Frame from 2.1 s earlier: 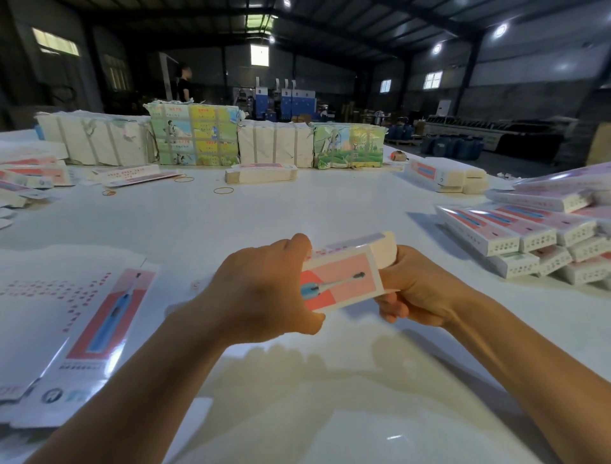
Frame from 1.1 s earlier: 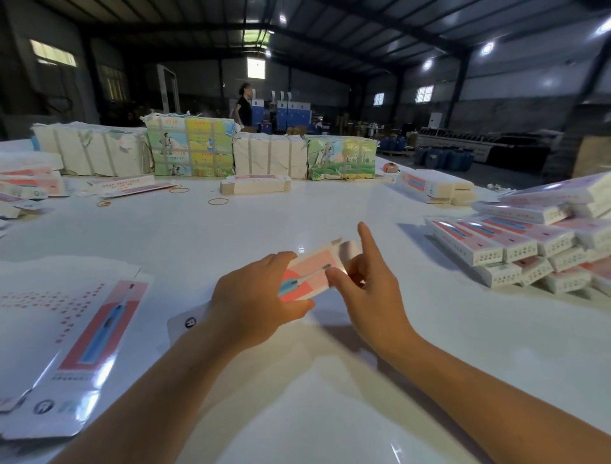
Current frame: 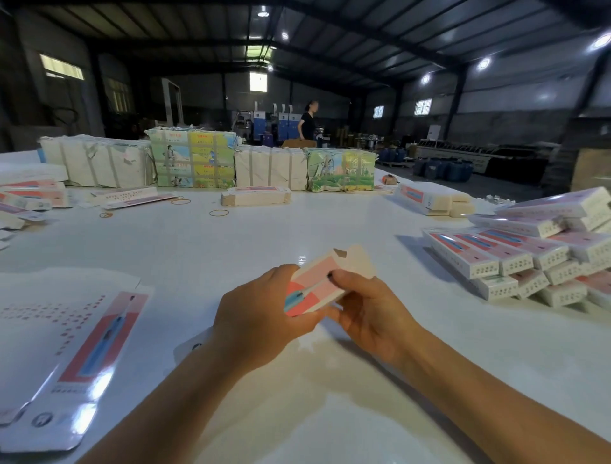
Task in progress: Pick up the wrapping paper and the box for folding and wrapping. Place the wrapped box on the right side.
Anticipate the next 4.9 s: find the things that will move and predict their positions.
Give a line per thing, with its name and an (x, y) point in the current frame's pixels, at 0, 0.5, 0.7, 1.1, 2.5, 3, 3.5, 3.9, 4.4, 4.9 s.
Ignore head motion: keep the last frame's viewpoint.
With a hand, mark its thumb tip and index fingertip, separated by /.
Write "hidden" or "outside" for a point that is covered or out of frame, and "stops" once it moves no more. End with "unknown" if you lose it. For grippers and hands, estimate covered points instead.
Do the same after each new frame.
pink and white toothbrush carton: (286, 300) (275, 299) (274, 299) (275, 297) (267, 305) (606, 139) outside hidden hidden hidden
pink and white toothbrush carton: (76, 351) (76, 351) (76, 351) (76, 351) (76, 351) (76, 351) (76, 351) (76, 351) (64, 355) (68, 361)
left hand: (321, 303)/(304, 265) (308, 302)/(292, 262) (314, 298)/(298, 254) (311, 296)/(297, 254) (292, 337)/(286, 277) unknown
right hand: (329, 274)/(321, 259) (332, 255)/(307, 273) (334, 261)/(310, 267) (339, 265)/(319, 263) (321, 312)/(312, 259) outside (516, 156)/(512, 148) (325, 307)/(319, 303) (324, 309)/(316, 309) (330, 314)/(322, 317)

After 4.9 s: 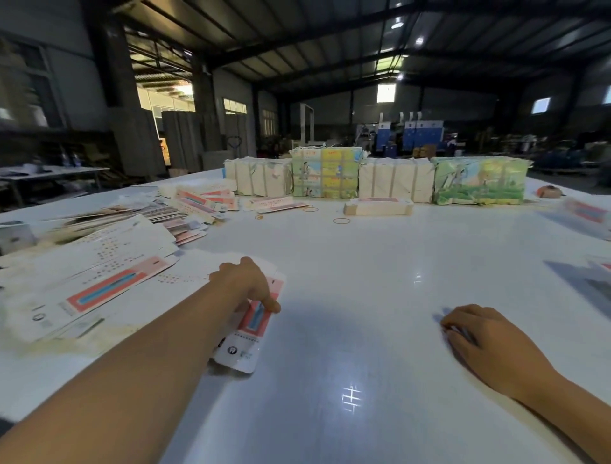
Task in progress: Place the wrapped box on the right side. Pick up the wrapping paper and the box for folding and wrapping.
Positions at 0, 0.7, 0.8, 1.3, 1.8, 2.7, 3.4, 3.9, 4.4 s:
pink and white toothbrush carton: (243, 314) (239, 301) (242, 297) (239, 298) (242, 255) (409, 307) (413, 312) (424, 312) (418, 292)
left hand: (280, 309)/(244, 271) (254, 294)/(239, 261) (252, 273)/(249, 259) (247, 278)/(236, 270) (261, 220)/(260, 227) (430, 280)/(426, 284) (449, 337)/(440, 279) (460, 355)/(446, 302) (453, 313)/(416, 287)
right hand: (449, 331)/(440, 333) (450, 328)/(441, 331) (449, 327)/(439, 329) (446, 323)/(438, 324) (447, 319)/(441, 324) (472, 300)/(455, 300) (487, 320)/(475, 307) (480, 323)/(469, 313) (500, 281)/(494, 275)

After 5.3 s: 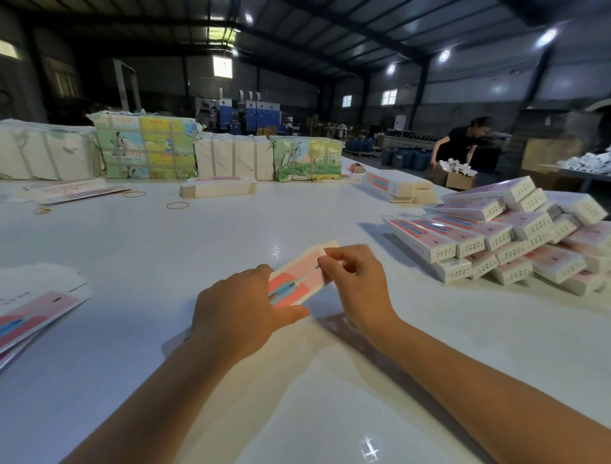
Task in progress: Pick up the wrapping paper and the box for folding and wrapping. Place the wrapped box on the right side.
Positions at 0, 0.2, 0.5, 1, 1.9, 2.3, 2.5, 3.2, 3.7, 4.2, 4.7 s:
pink and white toothbrush carton: (270, 292) (272, 291) (273, 293) (264, 295) (258, 294) (250, 301) (285, 217) hidden hidden hidden hidden
pink and white toothbrush carton: (27, 308) (27, 308) (27, 308) (27, 308) (27, 308) (27, 308) (27, 308) (27, 308) (27, 308) (27, 308) outside
left hand: (309, 302)/(273, 281) (313, 300)/(278, 280) (315, 300)/(280, 281) (304, 301)/(273, 273) (300, 294)/(261, 274) (291, 320)/(265, 286) (291, 290)/(265, 262) (293, 309)/(298, 304) (300, 307)/(297, 291) (137, 280)/(126, 265) (57, 323)/outside
right hand: (323, 254)/(320, 249) (321, 250)/(323, 244) (317, 253)/(311, 259) (332, 251)/(309, 252) (311, 260)/(299, 252) (306, 301)/(289, 249) (336, 248)/(341, 208) (590, 177)/(604, 165) (316, 293)/(312, 297) (322, 303)/(311, 301) (326, 301)/(315, 299)

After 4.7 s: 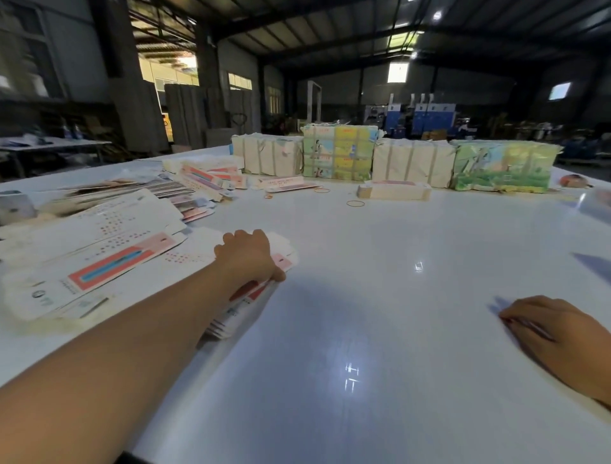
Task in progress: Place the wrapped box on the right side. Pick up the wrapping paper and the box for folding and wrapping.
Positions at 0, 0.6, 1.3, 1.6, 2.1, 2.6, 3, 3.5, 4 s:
pink and white toothbrush carton: (243, 275) (352, 247) (471, 308) (472, 306) (482, 313) (481, 312) (461, 289) (474, 305) (483, 306)
left hand: (284, 275)/(257, 242) (395, 257)/(377, 218) (526, 339)/(495, 276) (517, 343)/(481, 278) (526, 358)/(511, 278) (517, 355)/(499, 286) (500, 310)/(450, 274) (517, 326)/(468, 294) (526, 317)/(467, 295)
right hand: (520, 334)/(505, 327) (507, 319)/(500, 322) (552, 290)/(519, 282) (540, 309)/(518, 288) (554, 331)/(523, 302) (536, 320)/(522, 308) (550, 284)/(542, 276) (548, 289)/(535, 282) (542, 277)/(562, 251)

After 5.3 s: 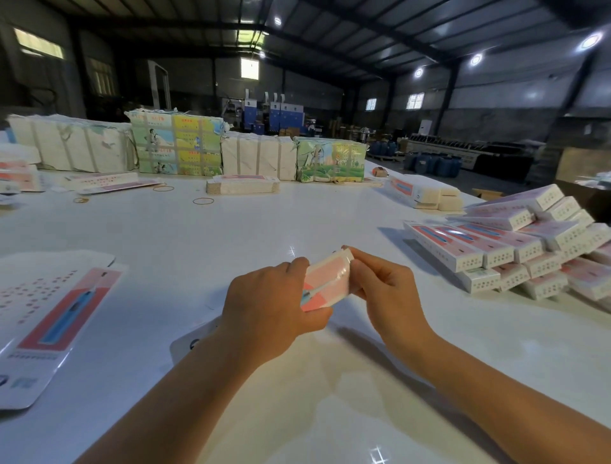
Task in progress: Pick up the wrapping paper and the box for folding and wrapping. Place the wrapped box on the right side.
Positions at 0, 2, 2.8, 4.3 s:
pink and white toothbrush carton: (282, 304) outside hidden hidden
pink and white toothbrush carton: (46, 318) (46, 318) (46, 318) (267, 308)
left hand: (336, 297)/(309, 253) (349, 301)/(344, 306) (311, 302)/(301, 315) (271, 268)/(266, 281)
right hand: (351, 256)/(331, 256) outside (328, 315)/(307, 316) (341, 284)/(322, 286)

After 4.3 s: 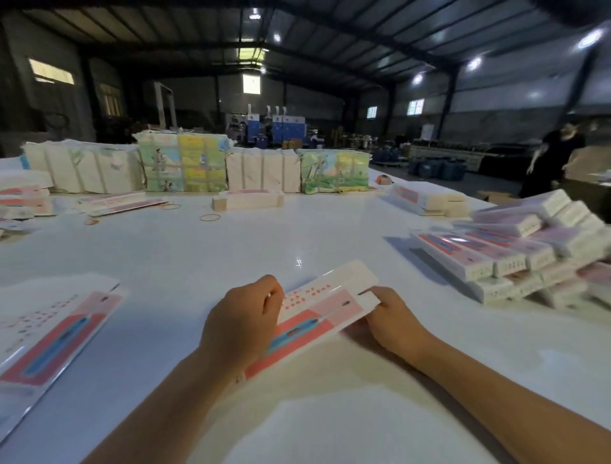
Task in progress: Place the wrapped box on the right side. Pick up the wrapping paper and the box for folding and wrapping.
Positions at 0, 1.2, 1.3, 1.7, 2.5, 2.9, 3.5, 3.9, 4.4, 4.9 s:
pink and white toothbrush carton: (277, 325) (294, 317) (290, 307) (286, 308) (298, 313) (301, 316) (284, 314) (285, 316) (288, 314) (271, 323)
left hand: (279, 286)/(274, 299) (332, 353)/(309, 291) (331, 337)/(299, 290) (330, 324)/(286, 288) (346, 322)/(299, 288) (353, 326)/(313, 286) (330, 319)/(296, 274) (328, 320)/(297, 272) (335, 315)/(296, 279) (320, 340)/(293, 286)
right hand: (351, 299)/(331, 302) (352, 310)/(342, 306) (359, 283)/(353, 295) (357, 279)/(349, 276) (354, 272)/(351, 268) (352, 273)/(340, 270) (358, 272)/(332, 282) (364, 279)/(335, 282) (345, 284)/(342, 252) (326, 332)/(313, 275)

